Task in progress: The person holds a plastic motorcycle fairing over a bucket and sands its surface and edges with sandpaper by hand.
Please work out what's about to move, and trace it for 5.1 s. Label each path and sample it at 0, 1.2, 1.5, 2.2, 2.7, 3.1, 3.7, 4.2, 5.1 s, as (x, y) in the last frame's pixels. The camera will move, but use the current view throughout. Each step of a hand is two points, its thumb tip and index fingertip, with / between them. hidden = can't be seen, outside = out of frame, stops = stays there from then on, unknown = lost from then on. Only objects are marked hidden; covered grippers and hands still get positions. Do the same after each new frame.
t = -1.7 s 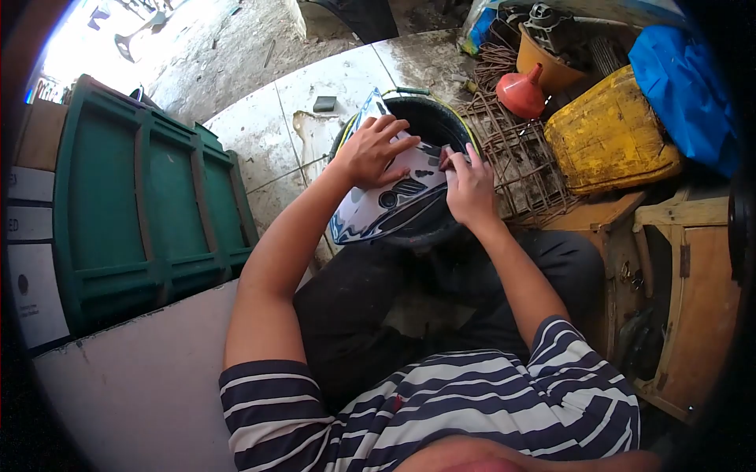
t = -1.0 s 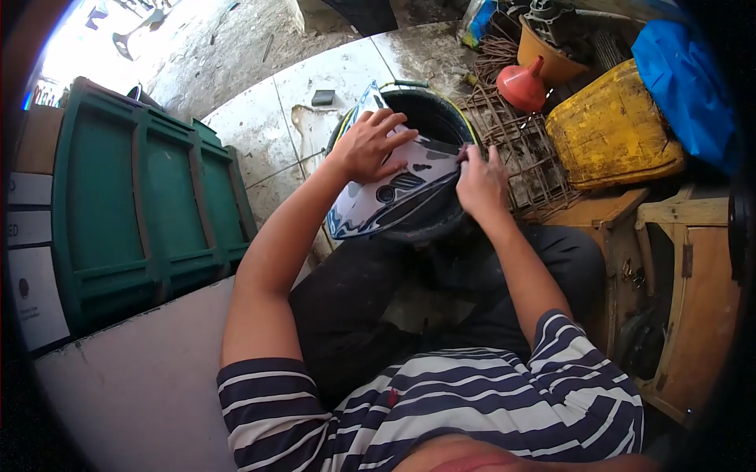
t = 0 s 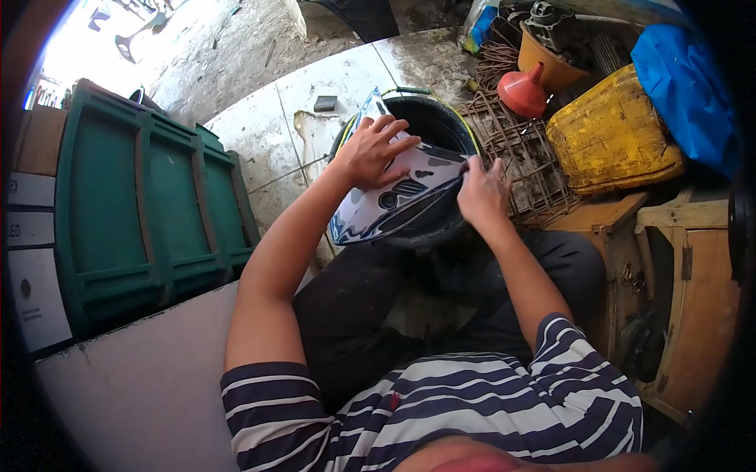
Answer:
small piece of sandpaper: (467, 166) (467, 160) (470, 162) (474, 160) (471, 163) (453, 171) (466, 161) (448, 165) (448, 161)
right hand: (468, 175)/(471, 166) (466, 166)/(469, 160) (469, 167)/(472, 162) (471, 165)/(477, 159) (469, 170)/(474, 164) (451, 180)/(456, 170) (463, 167)/(466, 160) (448, 178)/(454, 168) (449, 174)/(454, 164)

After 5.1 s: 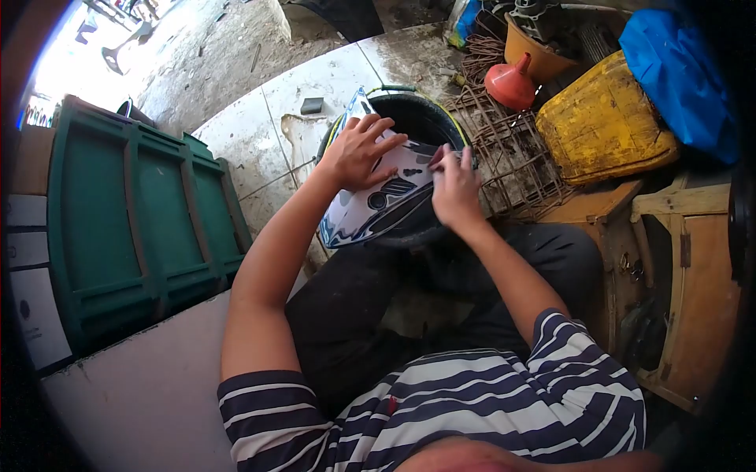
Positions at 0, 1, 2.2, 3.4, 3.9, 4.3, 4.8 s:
small piece of sandpaper: (436, 158) (461, 160) (430, 164) (429, 161) (438, 157) (450, 151) (456, 151)
right hand: (438, 171)/(443, 160) (459, 166)/(464, 160) (429, 180)/(431, 169) (434, 175)/(435, 165) (439, 171)/(440, 160) (454, 156)/(456, 151) (458, 156)/(461, 154)

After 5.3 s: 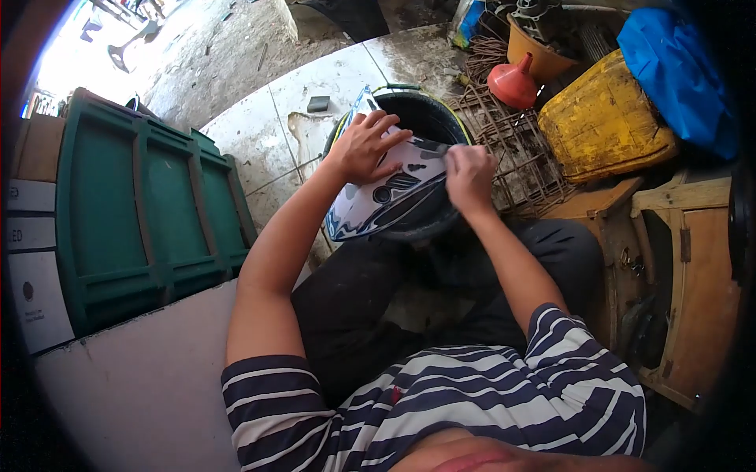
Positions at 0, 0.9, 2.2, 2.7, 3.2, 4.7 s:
small piece of sandpaper: (449, 155) (449, 149) (466, 155) (470, 157) (465, 156) (431, 187)
right hand: (448, 155)/(451, 154) (450, 154)/(449, 146) (467, 157)/(467, 150) (467, 157)/(467, 151) (464, 159)/(465, 153) (437, 191)/(433, 190)

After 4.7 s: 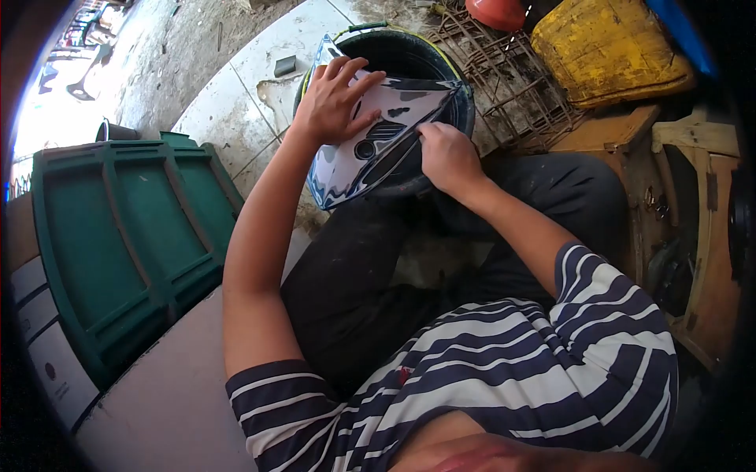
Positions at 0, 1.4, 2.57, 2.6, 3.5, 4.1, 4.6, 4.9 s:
small piece of sandpaper: (419, 131) (399, 154) (436, 116) (441, 112) hidden hidden hidden hidden
left hand: (374, 107)/(382, 72) (380, 110)/(384, 75) (380, 114)/(364, 63) (379, 113)/(360, 64) (385, 118)/(345, 73) (388, 118)/(348, 73) (384, 120)/(342, 86) (386, 120)/(341, 85)
right hand: (427, 135)/(423, 134) (411, 167)/(402, 160) (440, 118)/(437, 112) (442, 113)/(438, 108) (434, 129)/(429, 123) (427, 140)/(419, 132) (436, 135)/(427, 125) (423, 147)/(419, 140)

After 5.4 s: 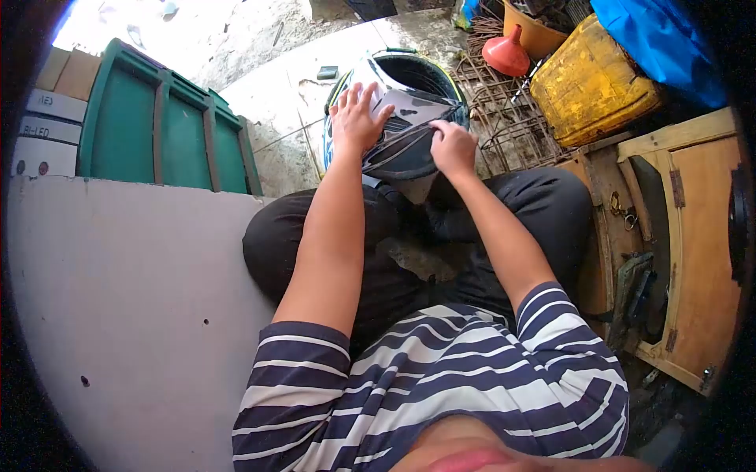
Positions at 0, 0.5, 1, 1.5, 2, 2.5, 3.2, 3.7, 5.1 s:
right hand: (435, 131)/(431, 123) (430, 130)/(431, 125) (432, 126)/(431, 125) (422, 133)/(420, 134) (436, 128)/(432, 126) (446, 123)/(442, 121) (432, 129)/(427, 129) (428, 131)/(424, 130) (439, 122)/(434, 121)

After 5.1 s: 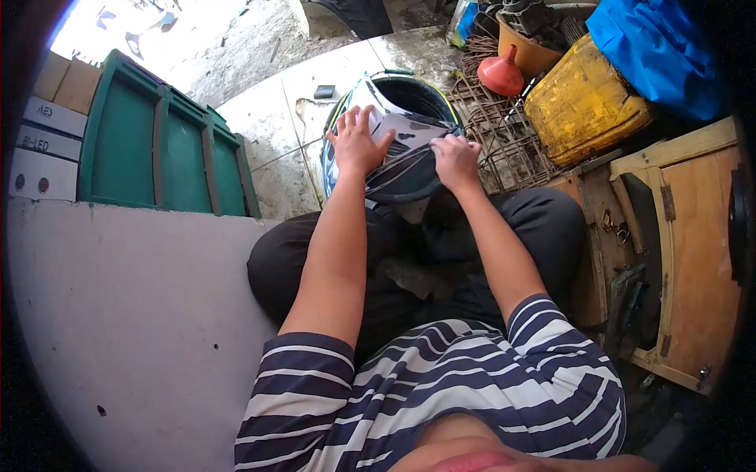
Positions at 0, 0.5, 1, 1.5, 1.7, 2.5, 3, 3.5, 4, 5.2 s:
right hand: (436, 145)/(432, 144) (421, 155)/(415, 155) (428, 151)/(426, 151) (432, 147)/(428, 147) (430, 149)/(427, 147) (436, 145)/(433, 144) (421, 157)/(419, 158) (427, 151)/(425, 153) (441, 143)/(439, 144) (423, 152)/(423, 155)

